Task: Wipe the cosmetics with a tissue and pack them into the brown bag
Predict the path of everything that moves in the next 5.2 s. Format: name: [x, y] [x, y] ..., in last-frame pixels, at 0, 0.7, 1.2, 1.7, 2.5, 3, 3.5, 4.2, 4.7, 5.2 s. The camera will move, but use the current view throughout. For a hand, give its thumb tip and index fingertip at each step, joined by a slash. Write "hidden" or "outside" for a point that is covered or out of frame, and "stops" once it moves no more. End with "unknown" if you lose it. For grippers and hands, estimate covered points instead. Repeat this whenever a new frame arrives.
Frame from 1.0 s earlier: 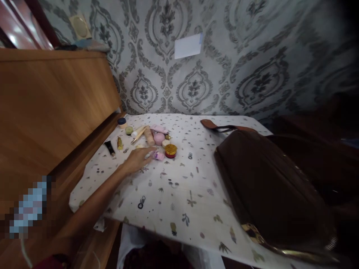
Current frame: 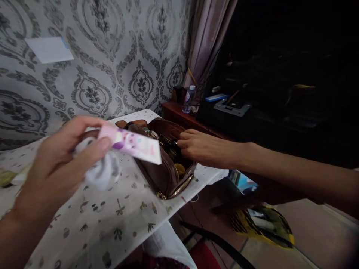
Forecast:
white tissue: [65, 197] [63, 200] [48, 212] [84, 209] [87, 214] [46, 226] [43, 237] [30, 229] [44, 225] [84, 212]
pink and white tube: [76, 191] [84, 192] [78, 217] [90, 210] [94, 211] [78, 220] [78, 221] [78, 214] [79, 213] [88, 211]
right hand: [186, 154]/[191, 160] [160, 186]/[149, 193] [95, 212]/[89, 206] [94, 215]/[96, 209] [92, 218]/[94, 215] [93, 219]/[94, 215] [93, 219]/[87, 212] [87, 215]/[88, 212] [87, 214]/[87, 209] [90, 211]/[89, 208]

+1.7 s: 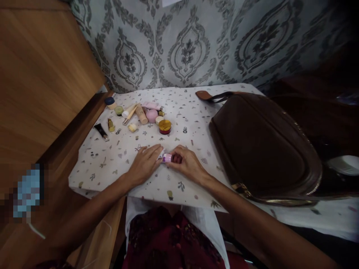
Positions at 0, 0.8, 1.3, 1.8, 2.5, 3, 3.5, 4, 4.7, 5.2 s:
white tissue: [161, 154] [167, 159] [141, 150] [137, 155] [134, 146] [142, 149] [160, 156] [164, 157] [141, 151] [153, 151]
pink and white tube: [166, 158] [170, 160] [157, 158] [157, 159] [160, 155] [161, 155] [166, 157] [168, 159] [159, 156] [162, 154]
left hand: [159, 159]/[162, 149] [159, 159]/[168, 154] [140, 151]/[146, 146] [137, 161]/[144, 153] [136, 152]/[142, 142] [143, 154]/[150, 145] [152, 158]/[160, 150] [152, 157]/[163, 151] [141, 156]/[145, 149] [144, 151]/[150, 142]
right hand: [167, 163]/[170, 160] [168, 164]/[170, 163] [166, 165]/[167, 162] [166, 165]/[163, 157] [166, 160]/[165, 157] [167, 159]/[165, 155] [168, 158]/[165, 155] [168, 161]/[165, 158] [167, 161]/[166, 159] [167, 156]/[169, 159]

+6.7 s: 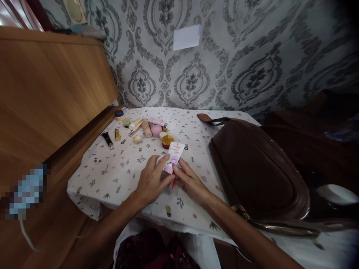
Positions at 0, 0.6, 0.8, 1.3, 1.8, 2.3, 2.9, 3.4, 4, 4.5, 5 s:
white tissue: [161, 159] [151, 164] [160, 159] [147, 171] [147, 172] [148, 172] [153, 172] [170, 173] [155, 167] [151, 173] [148, 169]
pink and white tube: [174, 157] [166, 163] [168, 163] [164, 168] [170, 165] [164, 167] [165, 170] [164, 171] [161, 177] [162, 175] [156, 168]
left hand: [172, 173]/[170, 156] [155, 173]/[160, 162] [161, 167]/[167, 158] [148, 172]/[153, 171] [165, 173]/[169, 168] [146, 176]/[150, 170] [150, 176]/[157, 170] [166, 179]/[171, 175] [153, 170]/[158, 167] [143, 181]/[154, 171] [144, 173]/[150, 165]
right hand: [172, 166]/[167, 160] [174, 162]/[173, 164] [172, 164]/[171, 167] [172, 166]/[171, 169] [171, 167]/[172, 170] [171, 166]/[170, 165] [169, 172]/[168, 169] [170, 176]/[168, 158] [169, 175]/[165, 169] [163, 181]/[161, 171] [161, 173]/[155, 168]

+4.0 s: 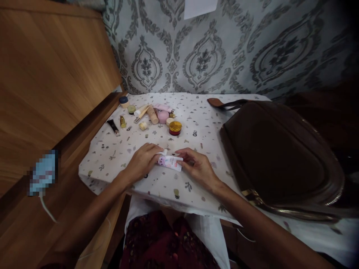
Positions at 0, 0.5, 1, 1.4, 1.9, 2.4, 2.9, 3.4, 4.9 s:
white tissue: [163, 152] [160, 158] [156, 155] [162, 145] [161, 143] [165, 137] [169, 142] [201, 145] [190, 156]
pink and white tube: [170, 162] [170, 161] [165, 154] [170, 148] [172, 151] [176, 153] [175, 153] [200, 161] outside
left hand: [162, 155]/[166, 152] [151, 166]/[162, 157] [152, 159]/[158, 151] [159, 147]/[164, 139] [164, 132]/[165, 135] [170, 130]/[174, 135] [174, 132]/[168, 145] [202, 150]/[206, 137] [197, 155]/[194, 153]
right hand: [178, 160]/[174, 155] [171, 167]/[169, 157] [169, 158]/[163, 155] [166, 149]/[165, 147] [168, 146]/[170, 145] [174, 150]/[173, 144] [174, 159]/[171, 148] [202, 154]/[209, 138] outside

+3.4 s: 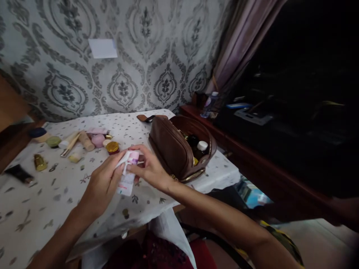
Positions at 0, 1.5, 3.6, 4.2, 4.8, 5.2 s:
white tissue: [123, 160] [129, 170] [130, 167] [96, 159] [90, 171] [85, 180]
pink and white tube: [129, 173] [199, 149] stops
slim beige tube with metallic cap: [70, 145] [70, 145] [70, 145] [70, 145] [73, 142] [65, 151]
left hand: [123, 164]/[127, 152] [133, 166]/[133, 165] [132, 164]/[133, 159] [99, 158]/[101, 157] [69, 150]/[67, 149] [60, 166]/[58, 170]
right hand: [120, 169]/[129, 152] [201, 148]/[200, 148] unknown

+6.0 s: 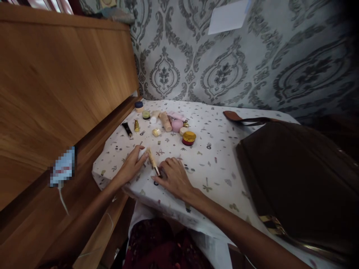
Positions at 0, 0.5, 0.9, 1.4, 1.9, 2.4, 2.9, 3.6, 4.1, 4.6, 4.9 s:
white tissue: [164, 159] [168, 159] [149, 140] [132, 123] [140, 124] [147, 125] [160, 132] [183, 148] [168, 140] [169, 141] [185, 148]
slim beige tube with metallic cap: [153, 162] [149, 153] [170, 150] [171, 145] [170, 145] [172, 145] [172, 144] [167, 140] [175, 146] [176, 147] [164, 142]
small gold bottle: [137, 126] [137, 126] [137, 126] [137, 126] [136, 121] [146, 124] [147, 123] [145, 125] stops
left hand: [147, 153]/[146, 149] [166, 164]/[173, 157] [161, 147]/[166, 144] [134, 123]/[135, 122] [142, 125]/[139, 121] [148, 126]/[147, 125] [164, 131]/[162, 124] [180, 154]/[186, 149] [166, 145]/[168, 142] [162, 145]/[170, 138] [178, 152]/[184, 147]
right hand: [153, 174]/[160, 171] [171, 166]/[167, 166] [178, 153]/[176, 154] [181, 151]/[179, 152] [182, 152]/[179, 151] [182, 154]/[180, 152] [183, 153]/[180, 150] [184, 154]/[181, 153] [184, 152]/[181, 152] [185, 152]/[182, 152] [184, 152]/[183, 155]

